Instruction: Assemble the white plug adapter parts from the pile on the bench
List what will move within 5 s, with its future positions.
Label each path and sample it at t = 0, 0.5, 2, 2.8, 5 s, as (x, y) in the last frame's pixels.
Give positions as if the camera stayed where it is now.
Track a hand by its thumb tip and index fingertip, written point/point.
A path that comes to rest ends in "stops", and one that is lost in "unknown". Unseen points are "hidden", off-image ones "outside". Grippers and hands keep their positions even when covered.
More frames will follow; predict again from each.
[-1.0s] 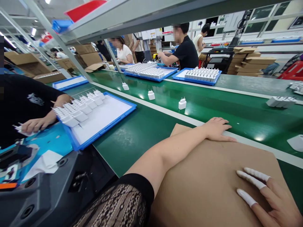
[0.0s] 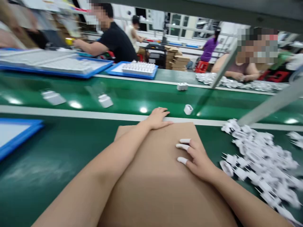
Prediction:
white adapter housing: (188, 110) (188, 110) (182, 148) (180, 151) (185, 154)
white two-pin plug cap: hidden hidden (196, 151) (195, 140) (183, 146)
left hand: (172, 122)/(171, 113) (173, 117)/(168, 107) (183, 151)/(180, 145) (185, 155)/(180, 148) (181, 151)/(180, 145)
right hand: (181, 157)/(177, 146) (227, 140)/(228, 133) (191, 156)/(194, 149) (195, 144)/(196, 140) (185, 152)/(180, 141)

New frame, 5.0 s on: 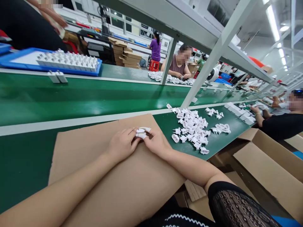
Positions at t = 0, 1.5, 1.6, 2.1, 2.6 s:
white adapter housing: (140, 134) (142, 135) (142, 135) (134, 130) (126, 110)
white two-pin plug cap: (141, 131) (140, 131) (140, 131) (132, 127) (127, 106)
white two-pin plug cap: (169, 106) (154, 107) (152, 109) (150, 124) (145, 133)
left hand: (139, 136)/(139, 131) (141, 138)/(140, 135) (141, 138)/(139, 135) (139, 132)/(136, 128) (132, 114)/(128, 111)
right hand: (143, 135)/(137, 128) (152, 113)/(153, 107) (153, 112)/(153, 110) (157, 127)/(152, 127) (155, 132)/(148, 133)

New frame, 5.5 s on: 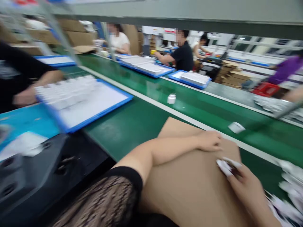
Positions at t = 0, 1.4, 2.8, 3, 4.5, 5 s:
white adapter housing: (236, 127) (232, 170) (228, 169) (220, 139) (170, 99) (170, 99)
white two-pin plug cap: hidden (277, 184) (236, 169) (226, 138) (171, 96) (171, 96)
left hand: (224, 150)/(214, 149) (220, 176)/(225, 160) (222, 168)/(219, 162) (215, 142)/(214, 137) (225, 155)/(228, 158) (220, 154)/(232, 158)

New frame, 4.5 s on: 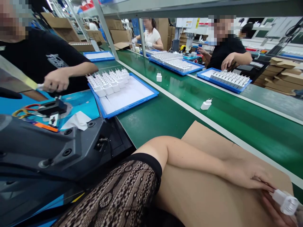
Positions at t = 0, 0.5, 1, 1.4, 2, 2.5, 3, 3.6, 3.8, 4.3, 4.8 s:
white two-pin plug cap: hidden (285, 206) (279, 205) (290, 211) (290, 209) (281, 214) (265, 197) (269, 205) (275, 209) (263, 197) (261, 197)
left hand: (270, 189)/(272, 194) (263, 186)/(282, 198) (261, 192)/(267, 197) (260, 193)/(270, 202) (270, 201)/(271, 203) (275, 211)/(264, 205) (263, 192)/(246, 184) (268, 205)/(251, 188) (280, 218)/(254, 194) (263, 199)/(249, 187) (258, 198)/(246, 187)

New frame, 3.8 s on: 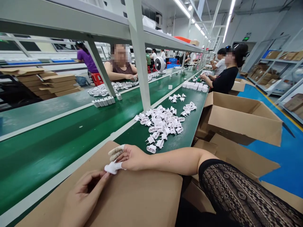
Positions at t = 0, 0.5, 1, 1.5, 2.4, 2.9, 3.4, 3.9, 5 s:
left hand: (111, 173)/(107, 174) (106, 174)/(105, 173) stops
right hand: (113, 172)/(109, 156) (118, 171)/(107, 162) (115, 173)/(106, 165) (116, 174)/(106, 165) (115, 174)/(104, 165) (118, 172)/(105, 164) (119, 172)/(106, 165) (120, 171)/(105, 164) (118, 172)/(106, 165)

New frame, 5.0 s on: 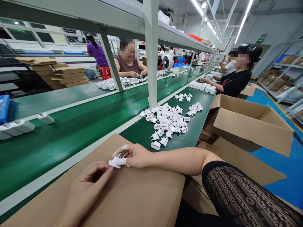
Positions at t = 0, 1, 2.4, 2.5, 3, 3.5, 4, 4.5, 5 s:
white two-pin plug cap: (115, 163) (115, 162) (115, 163) (115, 162) (123, 162) (122, 165) (123, 146) (110, 162) (103, 177)
white adapter housing: (166, 92) (166, 92) (166, 92) (166, 92) (166, 92) (118, 117) (104, 141) (106, 177) (110, 176)
left hand: (112, 167)/(110, 168) (112, 167)/(108, 170) (111, 169)/(109, 169) (109, 166)/(108, 165) (102, 148)/(101, 152) (121, 118)/(100, 120) (110, 140)/(103, 131) (117, 173)/(115, 166) (115, 175)/(113, 174)
right hand: (123, 165)/(112, 157) (123, 165)/(111, 157) (121, 166)/(111, 158) (119, 166)/(111, 156) (127, 163)/(120, 161) (126, 166)/(118, 164) (122, 148)/(118, 142) (109, 163)/(105, 157) (115, 170)/(97, 177)

